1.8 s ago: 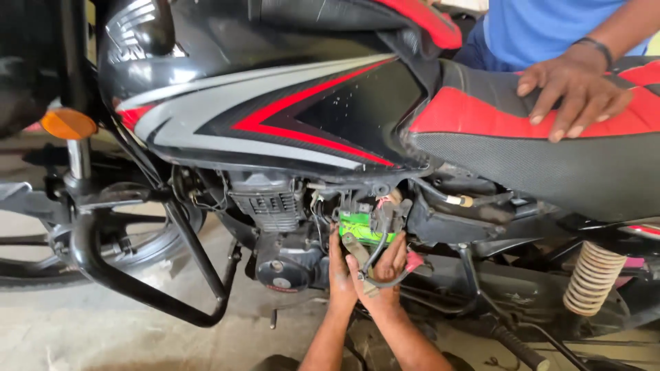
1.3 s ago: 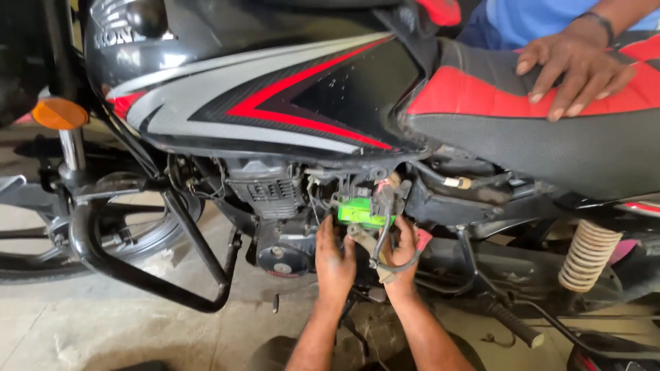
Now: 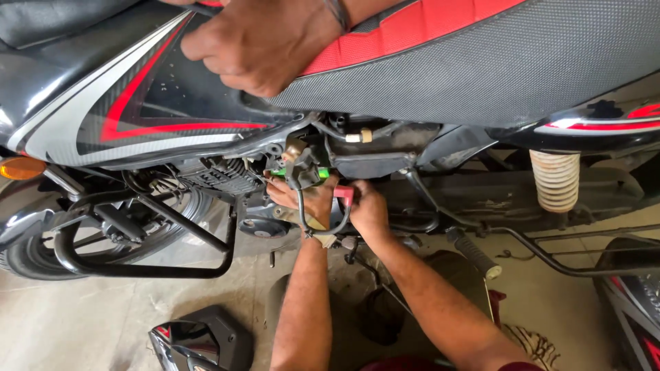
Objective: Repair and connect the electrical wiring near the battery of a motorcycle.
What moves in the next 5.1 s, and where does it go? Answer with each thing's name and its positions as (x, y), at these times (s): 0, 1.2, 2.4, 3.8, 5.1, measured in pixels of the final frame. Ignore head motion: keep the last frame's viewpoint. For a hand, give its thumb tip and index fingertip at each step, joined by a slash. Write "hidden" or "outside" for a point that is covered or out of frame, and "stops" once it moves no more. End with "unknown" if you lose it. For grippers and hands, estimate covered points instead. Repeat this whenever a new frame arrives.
green and black battery: (301, 177) (294, 176) (293, 171) (319, 165) (302, 172)
battery cable with red cap and metal bracket: (322, 216) (322, 216) (293, 211) (274, 223) (223, 212)
left hand: (334, 175)/(267, 171) (332, 171)/(267, 178) (304, 189)/(310, 188) (331, 203)/(328, 196) (293, 204)/(289, 193)
right hand: (345, 195)/(349, 188) (343, 193)/(343, 195) (302, 208)/(314, 178) (283, 182)/(322, 172) (292, 184)/(326, 162)

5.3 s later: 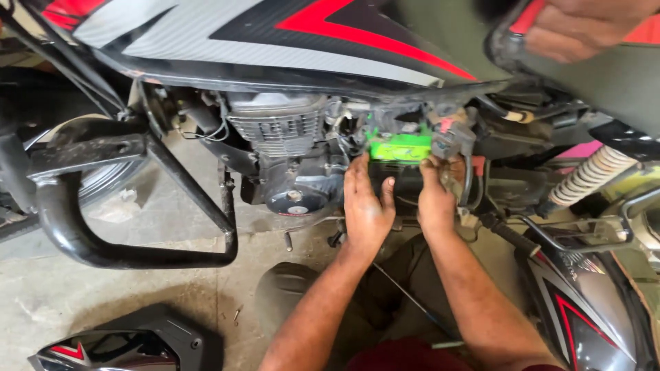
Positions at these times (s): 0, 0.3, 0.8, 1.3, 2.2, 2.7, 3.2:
green and black battery: (399, 150) (404, 156) (394, 152) (409, 154) (411, 141) (371, 142) (361, 155)
thin T-handle socket wrench: (407, 297) (407, 297) (407, 297) (407, 297) (413, 296) (463, 324) (485, 323)
battery cable with red cap and metal bracket: (469, 188) (492, 197) (507, 218) stops
left hand: (390, 180)/(362, 155) (415, 172)/(378, 146) (380, 153)/(373, 149) (428, 164)/(375, 148) (429, 162)/(385, 152) (377, 152)/(340, 133) (323, 293)/(307, 273)
right hand: (421, 164)/(429, 156) (424, 167)/(426, 165) (414, 157)/(411, 157) (425, 186)/(425, 168) (427, 337)/(425, 312) (490, 366)/(477, 344) (475, 321)/(472, 308)

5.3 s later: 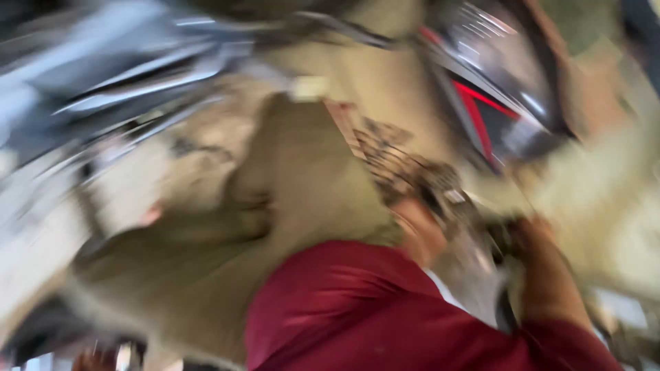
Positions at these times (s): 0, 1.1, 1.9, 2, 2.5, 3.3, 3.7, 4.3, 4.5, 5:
long screwdriver with dark purple handle: hidden (328, 156) outside outside (155, 275) (179, 173) (249, 88) (183, 145) (145, 145) (184, 145)
left hand: (92, 352)/(89, 346) (225, 338)/(218, 313) outside outside outside outside/(48, 221) outside outside outside outside
right hand: (453, 196)/(456, 183) (384, 188)/(371, 168) (422, 162)/(419, 152) (405, 160)/(389, 147) (269, 241)/(242, 226) (294, 185)/(276, 174) (298, 126)/(278, 105) (203, 170)/(188, 137) (154, 154)/(134, 127) (207, 172)/(185, 142)

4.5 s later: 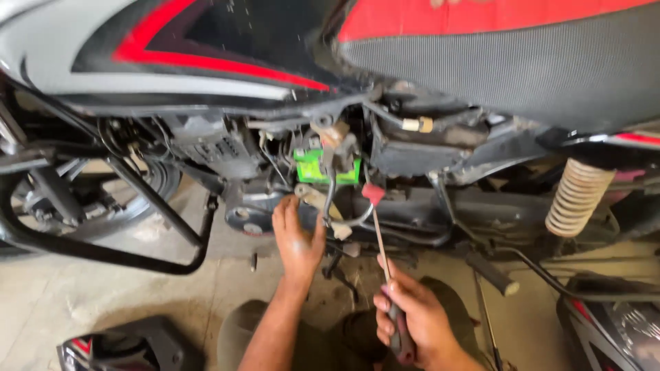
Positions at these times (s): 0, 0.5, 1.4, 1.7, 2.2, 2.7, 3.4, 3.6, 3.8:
green and black battery: (326, 168) (326, 168) (332, 155) (329, 159) (329, 159) (334, 158) (338, 158) (339, 160) (343, 162)
long screwdriver with dark purple handle: (386, 270) (386, 279) (387, 273) (401, 259) (403, 268) (414, 265) (439, 246) (429, 252) (401, 261)
left hand: (318, 214)/(296, 197) (331, 204)/(288, 168) (363, 159)/(290, 147) (364, 170)/(287, 146) (362, 170)/(306, 140) (363, 177)/(297, 143) (366, 180)/(299, 145) (369, 182)/(299, 145) (369, 187)/(301, 147)
right hand: (394, 279)/(380, 256) (395, 304)/(383, 276) (401, 323)/(394, 291) (417, 304)/(402, 273) (429, 304)/(408, 279) (434, 289)/(416, 265) (463, 264)/(437, 249) (455, 273)/(434, 263) (421, 300)/(404, 276)

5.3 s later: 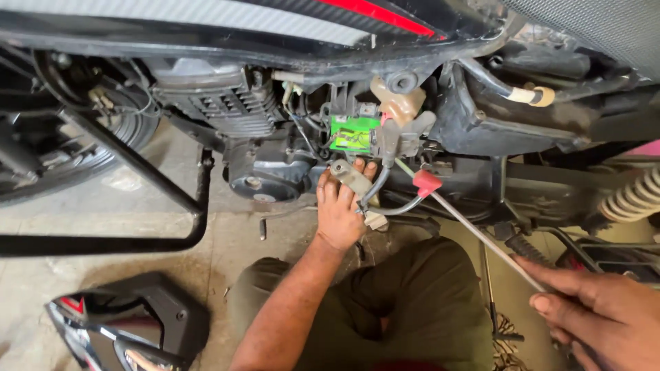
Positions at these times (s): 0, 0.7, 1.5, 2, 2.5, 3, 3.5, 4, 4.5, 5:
green and black battery: (358, 137) (373, 130) (380, 148) stops
long screwdriver with dark purple handle: (505, 258) (413, 279) (424, 273) (386, 270) (354, 267) (328, 265) (283, 280) (326, 289) (342, 267) (382, 267)
left hand: (369, 197)/(371, 165) (379, 196)/(380, 162) (366, 207)/(363, 197) unknown
right hand: (540, 297)/(524, 264) (401, 322)/(409, 269) (431, 289)/(408, 262) unknown

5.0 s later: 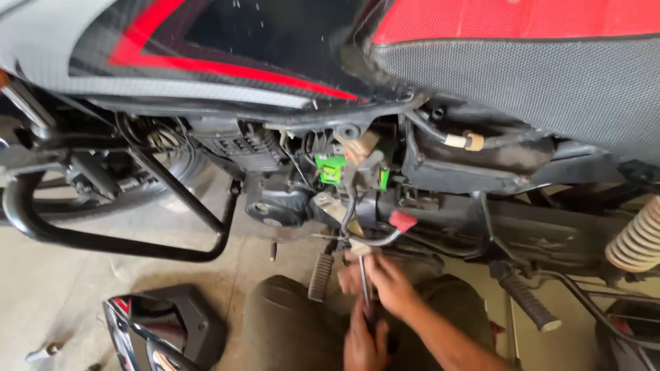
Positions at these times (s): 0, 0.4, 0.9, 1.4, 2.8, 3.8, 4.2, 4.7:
long screwdriver with dark purple handle: (365, 283) (333, 292) (282, 277) (289, 283) (328, 289) (330, 276) (321, 280) (332, 278)
left hand: (382, 314)/(360, 290) (333, 360)/(314, 322) (259, 341)/(252, 291) (265, 343)/(255, 300) (321, 356)/(306, 321) (325, 325)/(312, 301) (305, 333)/(307, 320) (334, 311)/(315, 287)
right hand: (367, 260)/(355, 249) (341, 270)/(322, 267) (320, 233)/(299, 234) (319, 240)/(296, 239) (340, 252)/(329, 258) (341, 241)/(327, 245) (350, 234)/(337, 237) (346, 229)/(337, 235)

